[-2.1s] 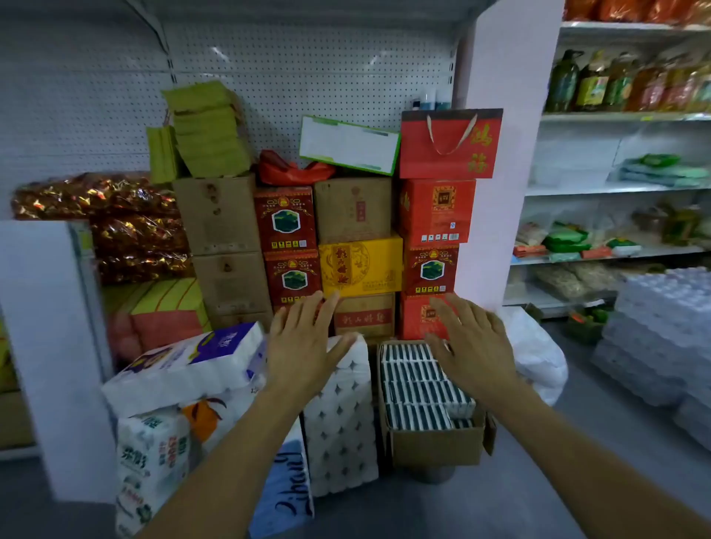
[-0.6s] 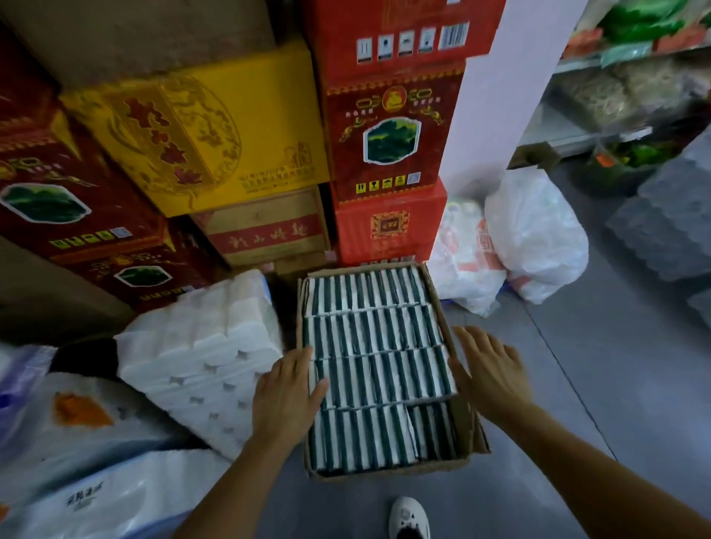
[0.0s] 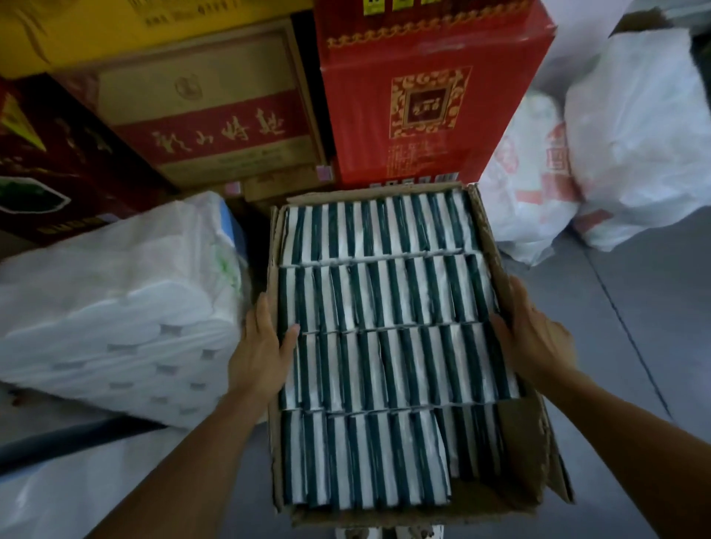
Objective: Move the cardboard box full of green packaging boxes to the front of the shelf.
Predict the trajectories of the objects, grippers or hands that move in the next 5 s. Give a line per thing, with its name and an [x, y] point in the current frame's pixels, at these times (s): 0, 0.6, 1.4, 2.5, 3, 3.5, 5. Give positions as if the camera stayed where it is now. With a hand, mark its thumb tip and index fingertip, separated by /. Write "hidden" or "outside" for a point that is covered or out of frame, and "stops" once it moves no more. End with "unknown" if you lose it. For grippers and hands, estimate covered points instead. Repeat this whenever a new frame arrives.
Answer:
open cardboard box of green packs: [400, 353] [397, 353] [422, 383] outside hidden hidden hidden
left hand: [293, 323]/[262, 294] [272, 321]/[265, 293] [247, 343]/[232, 300] unknown
right hand: [494, 313]/[507, 276] [506, 306]/[508, 285] [584, 326]/[569, 285] unknown

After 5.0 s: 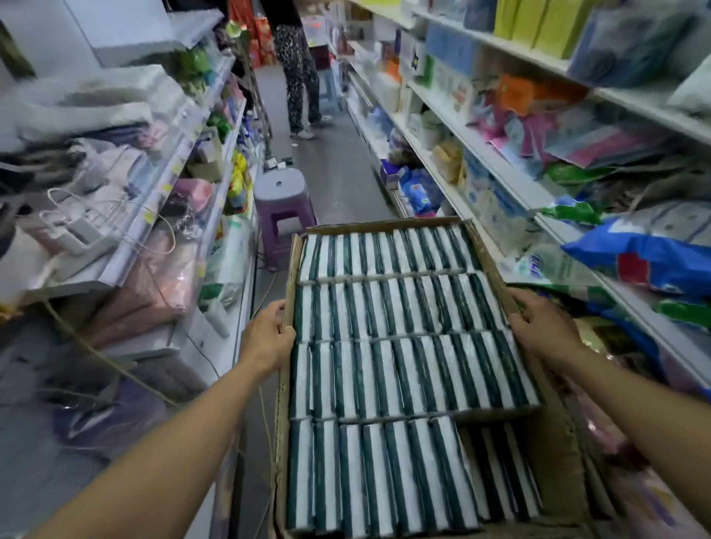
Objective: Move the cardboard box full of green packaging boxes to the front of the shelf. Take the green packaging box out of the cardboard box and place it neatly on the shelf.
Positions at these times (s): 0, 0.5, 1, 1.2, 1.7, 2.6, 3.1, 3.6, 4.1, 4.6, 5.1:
open cardboard box of green packs: [413, 372] [336, 230] [305, 166] [292, 154] [275, 140] [266, 155] [263, 157] [264, 151] stops
left hand: [287, 327]/[287, 300] [252, 209]/[250, 196] [238, 152]/[235, 144] [232, 142]/[231, 135] [226, 133]/[223, 128] [226, 149]/[222, 145] [224, 149]/[220, 145] [246, 145]/[240, 143] [265, 156]/[258, 160] [265, 162]/[258, 167] [239, 129]/[230, 125]
right hand: [514, 314]/[505, 289] [398, 183]/[393, 172] [348, 130]/[344, 123] [331, 123]/[328, 117] [307, 115]/[304, 110] [295, 136]/[294, 133] [294, 138]/[294, 137] [290, 141]/[287, 136] [276, 155]/[266, 156] [278, 161]/[271, 160] [262, 109]/[265, 110]

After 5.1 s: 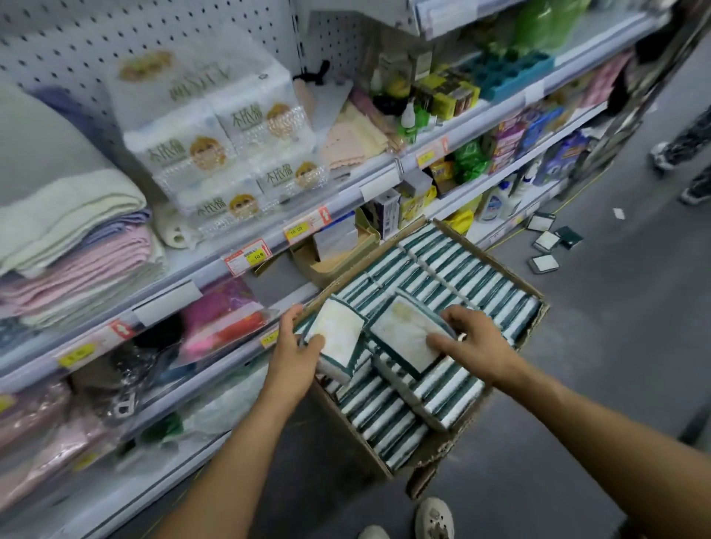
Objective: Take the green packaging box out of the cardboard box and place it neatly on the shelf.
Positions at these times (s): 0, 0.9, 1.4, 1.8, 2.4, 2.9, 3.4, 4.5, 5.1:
green tissue pack: [409, 331] [686, 113] outside outside outside outside outside outside outside
green tissue pack: [334, 336] [630, 170] outside outside outside outside outside outside outside
left hand: [320, 334]/[313, 309] [648, 144]/[629, 140] outside outside outside outside outside outside outside
right hand: [428, 335]/[437, 336] outside/[698, 115] outside outside outside outside outside outside outside

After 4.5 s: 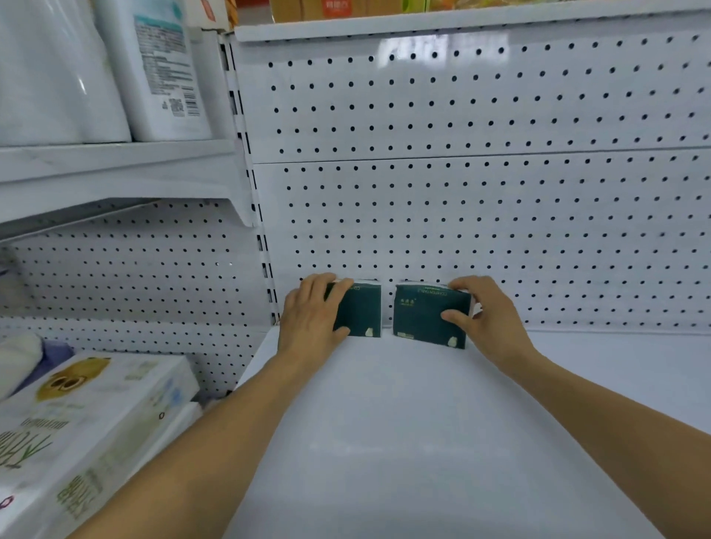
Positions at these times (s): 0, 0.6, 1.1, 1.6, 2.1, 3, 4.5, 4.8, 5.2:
green tissue pack: hidden hidden hidden hidden hidden hidden outside [492, 380] [542, 354]
green tissue pack: hidden hidden hidden hidden hidden hidden outside [313, 405] [393, 357]
left hand: [344, 332]/[344, 284] [350, 323]/[345, 281] [318, 415]/[286, 338] outside outside outside outside [311, 428]/[299, 402] [397, 364]/[390, 343]
right hand: [446, 311]/[450, 288] [433, 305]/[443, 278] [395, 375]/[395, 318] outside outside outside outside [512, 368]/[521, 372] [542, 344]/[534, 312]

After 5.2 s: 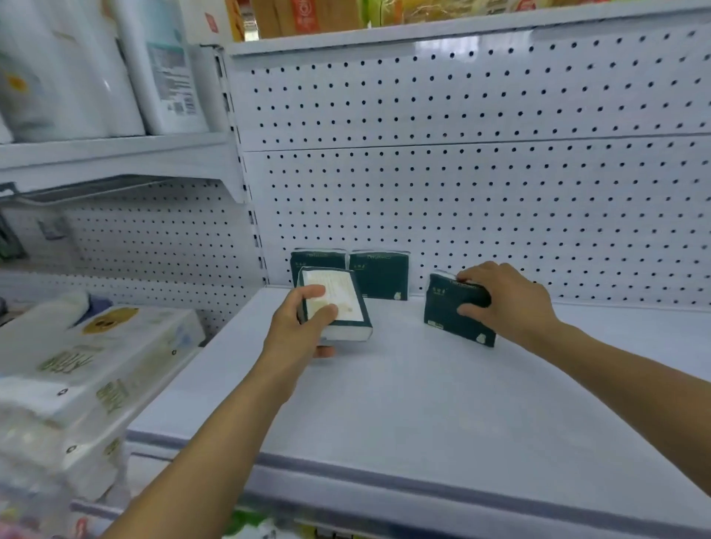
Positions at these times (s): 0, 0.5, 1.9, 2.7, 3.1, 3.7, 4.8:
green tissue pack: [461, 309] [439, 278] stops
green tissue pack: [334, 302] [350, 286] [517, 306] [508, 281] stops
left hand: [330, 304]/[326, 288] [345, 289]/[322, 259] [467, 294]/[456, 272] [413, 299]/[439, 264] [443, 290]/[436, 240] [197, 507]/[185, 429] outside
right hand: [462, 301]/[460, 276] [446, 284]/[442, 260] [535, 306]/[541, 291] [523, 279]/[536, 258] [518, 295]/[535, 248] [273, 469]/[271, 409] outside

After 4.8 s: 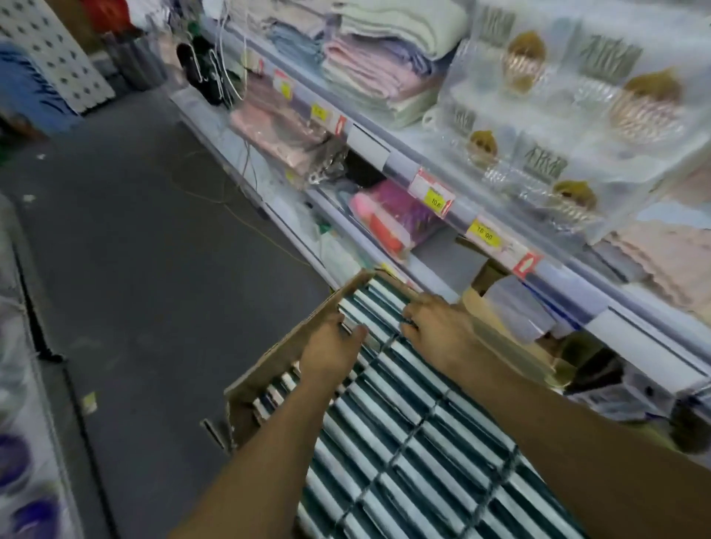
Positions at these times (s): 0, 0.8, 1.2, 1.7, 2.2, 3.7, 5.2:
green tissue pack: hidden [372, 296] [464, 335] hidden hidden hidden hidden
green tissue pack: hidden [342, 327] [401, 375] hidden hidden hidden hidden
left hand: [365, 324]/[348, 323] [353, 332]/[341, 317] [468, 354]/[447, 325] unknown
right hand: [403, 318]/[406, 315] [384, 333]/[387, 335] [564, 361]/[578, 307] unknown

